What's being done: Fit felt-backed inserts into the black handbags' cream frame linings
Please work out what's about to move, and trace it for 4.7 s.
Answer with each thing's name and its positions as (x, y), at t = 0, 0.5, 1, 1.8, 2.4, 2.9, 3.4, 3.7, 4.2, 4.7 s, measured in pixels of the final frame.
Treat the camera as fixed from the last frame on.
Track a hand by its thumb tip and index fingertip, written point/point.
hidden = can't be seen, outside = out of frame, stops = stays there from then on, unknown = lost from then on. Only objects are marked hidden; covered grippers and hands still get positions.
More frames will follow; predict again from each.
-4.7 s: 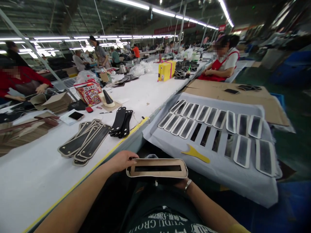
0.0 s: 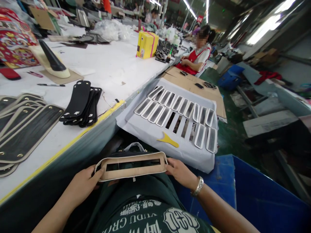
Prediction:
left hand: (105, 170)/(103, 173) (99, 169)/(97, 177) (102, 167)/(98, 176) (101, 172)/(105, 162) (104, 155)/(105, 161) (106, 155)/(108, 161) (107, 155)/(105, 164) (106, 156)/(104, 165) (105, 166)/(101, 170) (101, 167)/(92, 179)
right hand: (164, 166)/(161, 167) (166, 161)/(167, 169) (161, 160)/(167, 167) (161, 158)/(167, 165) (158, 150)/(156, 151) (159, 151)/(159, 156) (160, 151)/(162, 158) (159, 152)/(160, 158) stops

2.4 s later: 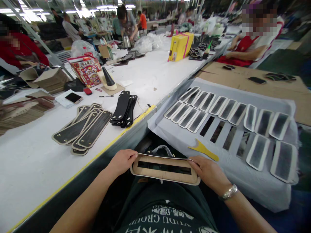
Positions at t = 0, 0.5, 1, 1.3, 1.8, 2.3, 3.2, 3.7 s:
left hand: (137, 154)/(137, 160) (138, 155)/(140, 160) (139, 155)/(137, 162) (139, 156)/(137, 163) (137, 164)/(134, 167) (135, 165)/(128, 173) (138, 163)/(137, 158) (137, 163)/(139, 160)
right hand: (190, 161)/(187, 161) (191, 161)/(191, 167) (192, 162)/(194, 171) (191, 163)/(191, 170) (188, 161)/(190, 169) (188, 162)/(191, 170) (192, 164)/(199, 173) (190, 164)/(197, 172)

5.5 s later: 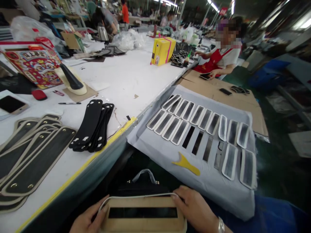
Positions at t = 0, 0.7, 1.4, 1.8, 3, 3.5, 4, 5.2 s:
black handbag with cream frame lining: (143, 211) (140, 219) (138, 218) (140, 219) (145, 224) (123, 221) (143, 222) (138, 223)
left hand: (107, 206)/(109, 197) (105, 216)/(109, 203) (104, 219)/(108, 205) (103, 218)/(108, 205) (100, 228)/(105, 222) (102, 229)/(105, 220) (101, 227)/(106, 217) (108, 231)/(105, 232)
right hand: (173, 192)/(174, 202) (174, 202)/(178, 211) (172, 201)/(177, 212) (169, 201)/(174, 210) (173, 204)/(174, 210) unknown

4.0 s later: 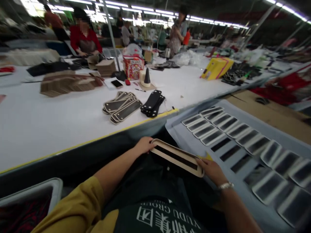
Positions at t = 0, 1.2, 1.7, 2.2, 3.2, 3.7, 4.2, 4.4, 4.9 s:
black handbag with cream frame lining: (176, 159) (176, 154) (172, 152) (177, 158) (178, 158) (176, 157) stops
left hand: (156, 146)/(156, 146) (160, 147)/(158, 148) (162, 148)/(159, 149) (162, 147)/(161, 148) (158, 139)/(157, 140) (160, 140)/(159, 142) (158, 148)/(154, 144) (158, 150)/(152, 149) (158, 147)/(150, 150)

